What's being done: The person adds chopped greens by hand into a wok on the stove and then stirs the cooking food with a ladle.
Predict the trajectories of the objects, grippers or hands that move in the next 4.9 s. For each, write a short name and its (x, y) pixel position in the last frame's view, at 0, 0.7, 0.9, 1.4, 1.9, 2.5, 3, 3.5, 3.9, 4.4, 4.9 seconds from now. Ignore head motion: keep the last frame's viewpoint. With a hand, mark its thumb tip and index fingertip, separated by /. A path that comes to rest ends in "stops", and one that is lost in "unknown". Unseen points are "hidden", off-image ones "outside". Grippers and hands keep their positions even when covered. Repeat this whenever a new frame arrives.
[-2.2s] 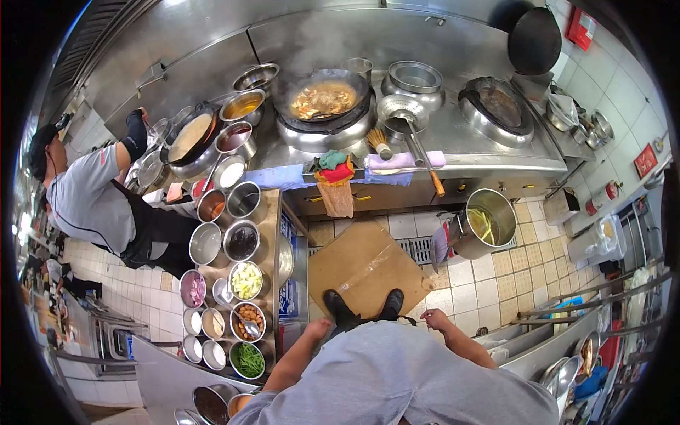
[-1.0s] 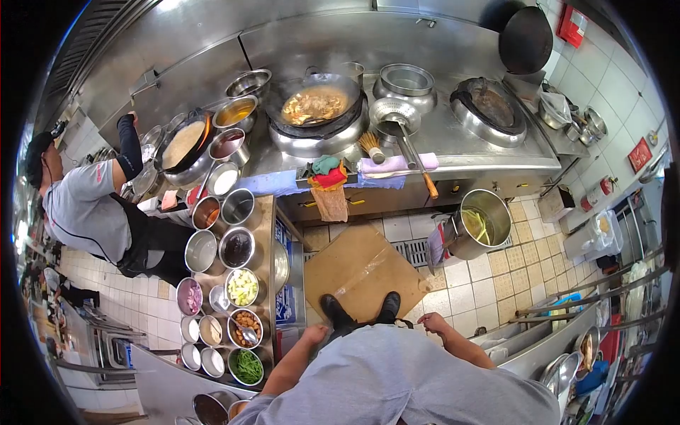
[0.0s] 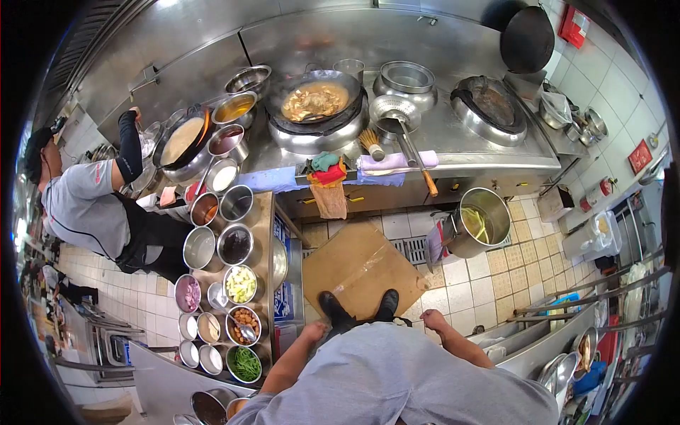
left hand: (324, 327)/(327, 328) (323, 328)/(326, 326) (323, 329)/(327, 327) (323, 329)/(326, 329) (323, 331)/(327, 328) (323, 329)/(326, 330) (325, 329)/(326, 331) (254, 320)/(252, 322) (254, 360)/(237, 357) (247, 365)/(240, 367) (246, 362)/(238, 361)
right hand: (423, 317)/(421, 319) (426, 319)/(419, 320) (427, 319)/(420, 320) (426, 319)/(418, 319) (427, 320)/(418, 319) (427, 319)/(418, 318) (426, 322)/(419, 322) (426, 316)/(421, 315) (416, 309)/(410, 307) (426, 319)/(420, 318) (422, 315)/(417, 313)

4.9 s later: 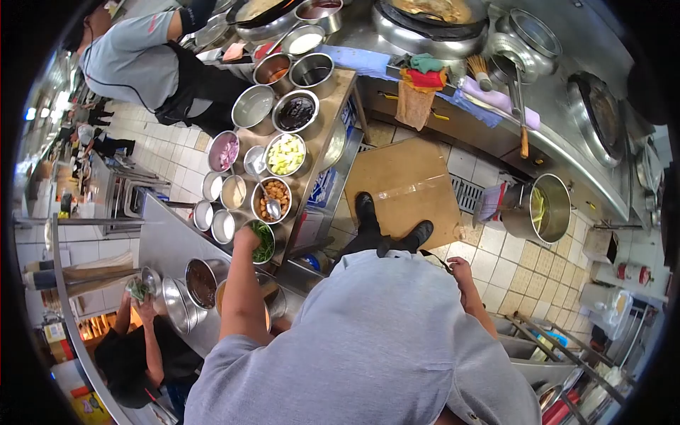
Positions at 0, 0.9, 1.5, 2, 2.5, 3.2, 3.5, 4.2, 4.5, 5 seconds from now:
handful of chopped greens: (258, 241) hidden hidden hidden hidden (268, 177) (355, 101) outside outside (436, 4)
left hand: (259, 240)/(251, 237) (264, 223)/(263, 217) (263, 220)/(261, 214) (263, 222)/(260, 217) (261, 227)/(257, 222) (294, 174)/(298, 168) (398, 94)/(400, 91) outside outside outside
right hand: (452, 266)/(448, 261) (446, 266)/(444, 264) (448, 270)/(447, 269) (446, 268)/(446, 267) (448, 268)/(447, 267) (447, 266)/(442, 262) (459, 271)/(455, 266) (484, 243)/(485, 236) (464, 248)/(463, 243) (494, 218)/(495, 213)

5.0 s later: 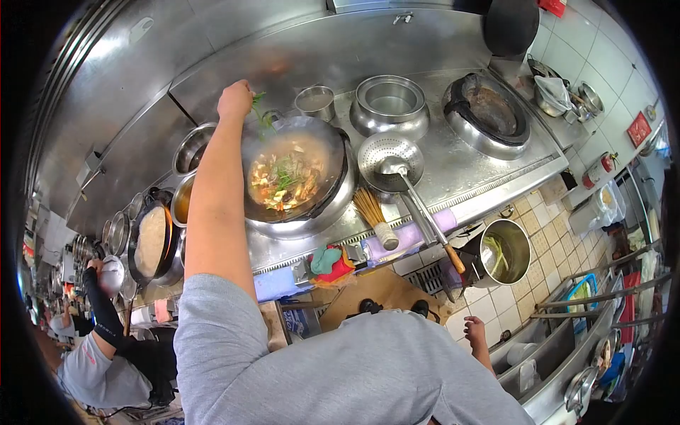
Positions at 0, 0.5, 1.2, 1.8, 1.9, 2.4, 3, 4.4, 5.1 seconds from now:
left hand: (251, 95)/(247, 92) (265, 149)/(267, 145) (365, 379)/(362, 380) (367, 394)/(365, 396) (367, 396)/(366, 400) outside (447, 410)/(441, 411) (440, 410)/(439, 407) (438, 408)/(438, 406)
right hand: (467, 326)/(465, 321) (458, 354)/(455, 351) (468, 338)/(464, 335) (443, 374)/(444, 374) (439, 374)/(439, 372) (444, 379)/(443, 380) unknown

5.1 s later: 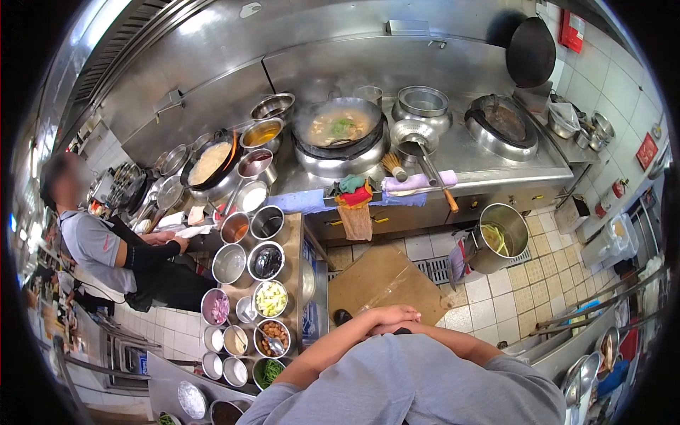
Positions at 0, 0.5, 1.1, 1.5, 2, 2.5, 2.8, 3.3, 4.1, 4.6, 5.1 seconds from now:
long metal ladle with wooden handle: (433, 171) (433, 171) (433, 171) (433, 171) (433, 171) (433, 171) (433, 171) (433, 171) (430, 162) (375, 114) (372, 128)
small green cloth: (352, 184) (352, 184) (352, 184) (352, 184) (352, 184) (352, 184) (352, 184) (352, 184) (357, 178) (330, 147) (333, 148)
left hand: (419, 315)/(419, 321) (417, 315)/(418, 321) (418, 315)/(418, 321) (418, 315)/(418, 321) (418, 315)/(418, 321) (420, 316)/(421, 323) (408, 304)/(406, 309) (352, 300)/(351, 306) (353, 185)/(348, 173) (323, 137)/(334, 143) (333, 141)/(336, 144)

